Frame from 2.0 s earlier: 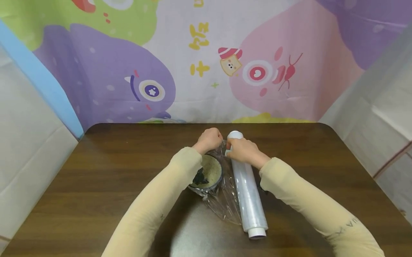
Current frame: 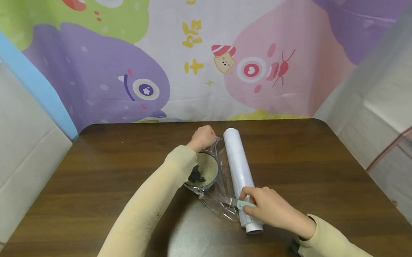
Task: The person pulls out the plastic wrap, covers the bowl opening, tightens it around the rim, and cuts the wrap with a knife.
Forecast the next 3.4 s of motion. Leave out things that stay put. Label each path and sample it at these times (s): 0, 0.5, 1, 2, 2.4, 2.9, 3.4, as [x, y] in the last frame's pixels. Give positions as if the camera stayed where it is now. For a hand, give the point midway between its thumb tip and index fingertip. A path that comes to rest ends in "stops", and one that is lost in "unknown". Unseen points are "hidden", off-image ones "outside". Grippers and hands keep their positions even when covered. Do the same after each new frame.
folding knife with mint-green handle: [242, 204] [248, 224] [253, 241] [287, 170] [285, 172] [278, 179] [276, 181]
left hand: [208, 136] [208, 136] [207, 137] [208, 140] [205, 146] [199, 152] [193, 154]
right hand: [238, 201] [243, 219] [247, 234] [281, 166] [279, 169] [276, 178] [277, 178]

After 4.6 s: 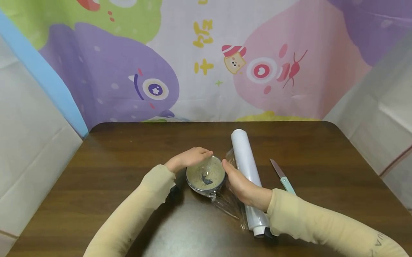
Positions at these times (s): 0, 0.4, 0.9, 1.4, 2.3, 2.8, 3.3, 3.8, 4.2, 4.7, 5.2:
folding knife with mint-green handle: [285, 181] [285, 181] [285, 181] [285, 181] [285, 181] [285, 181] [285, 181] [285, 181] [287, 183] [280, 173] [257, 160]
clear plastic wrap sheet: hidden [211, 178] [208, 172] [207, 171] [206, 170] [205, 171] [214, 172] stops

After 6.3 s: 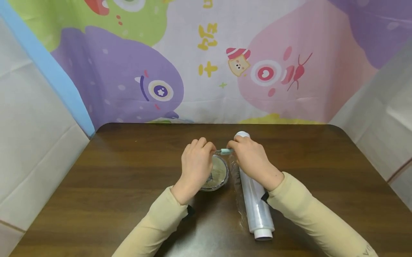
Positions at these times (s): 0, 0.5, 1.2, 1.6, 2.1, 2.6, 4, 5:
folding knife with mint-green handle: [225, 151] [225, 150] [228, 142] [231, 143] [232, 146] [233, 146] [236, 148] [283, 146]
left hand: [210, 150] [211, 148] [212, 141] [212, 139] [216, 140] [220, 143] [220, 146] [211, 141]
right hand: [230, 150] [228, 149] [229, 143] [230, 141] [231, 142] [230, 142] [234, 139] [275, 146]

